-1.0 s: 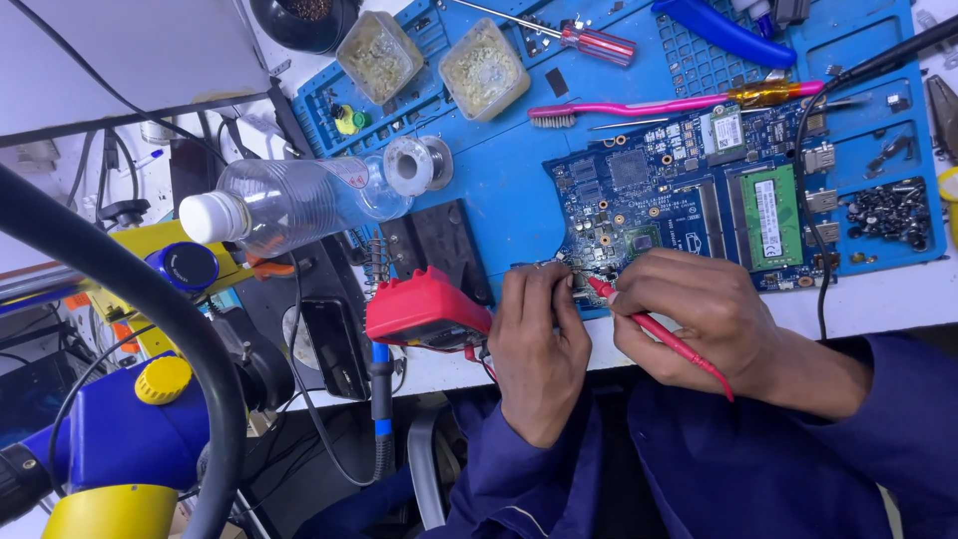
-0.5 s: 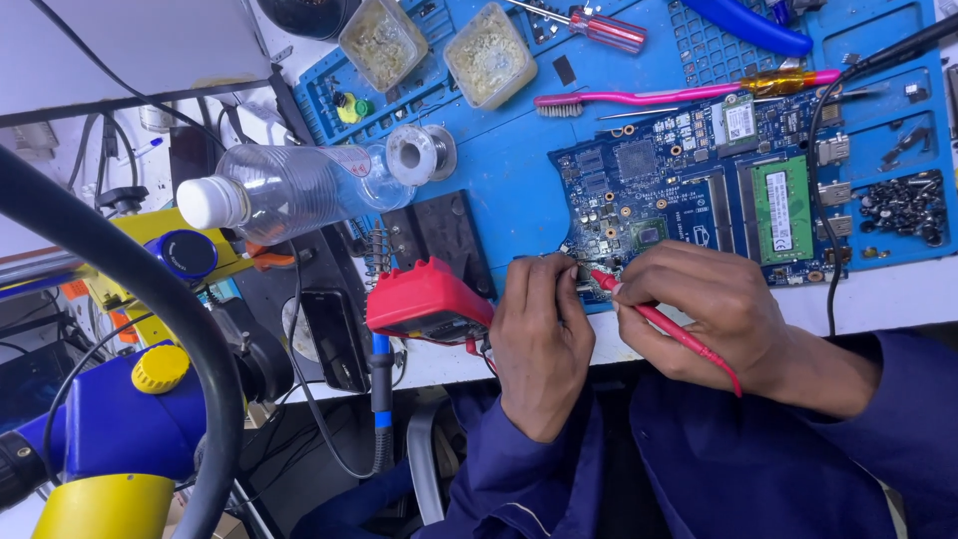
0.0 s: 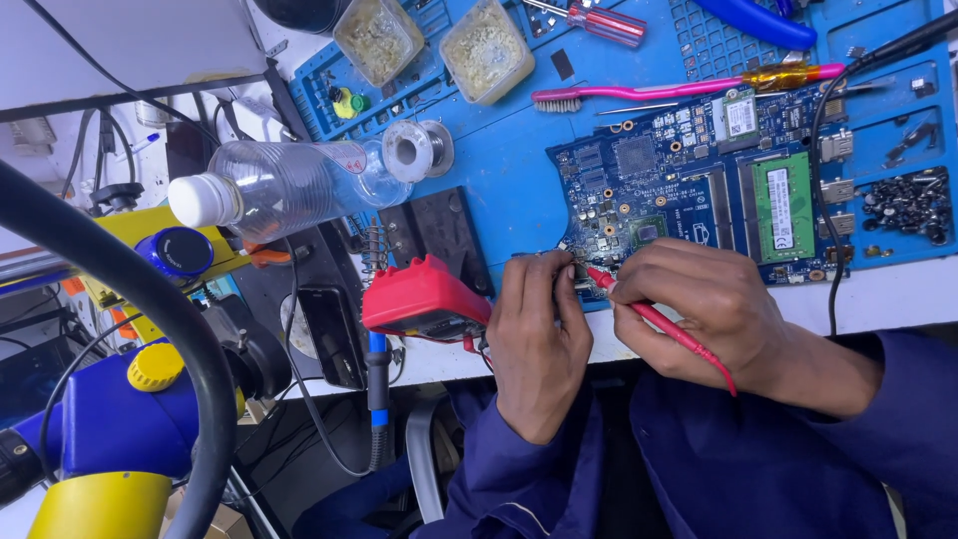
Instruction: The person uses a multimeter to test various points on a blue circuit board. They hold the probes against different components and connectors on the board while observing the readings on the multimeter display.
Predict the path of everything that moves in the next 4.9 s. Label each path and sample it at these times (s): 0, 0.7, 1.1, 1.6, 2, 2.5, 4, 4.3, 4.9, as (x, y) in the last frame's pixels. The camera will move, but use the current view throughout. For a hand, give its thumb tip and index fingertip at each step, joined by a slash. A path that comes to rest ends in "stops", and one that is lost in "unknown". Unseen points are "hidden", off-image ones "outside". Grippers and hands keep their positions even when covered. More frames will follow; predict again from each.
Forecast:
right hand: (614, 289)/(618, 312) (620, 289)/(623, 312) (606, 291)/(603, 306) (608, 294)/(606, 301) (614, 292)/(613, 303) (607, 294)/(607, 299) (610, 280)/(601, 289) stops

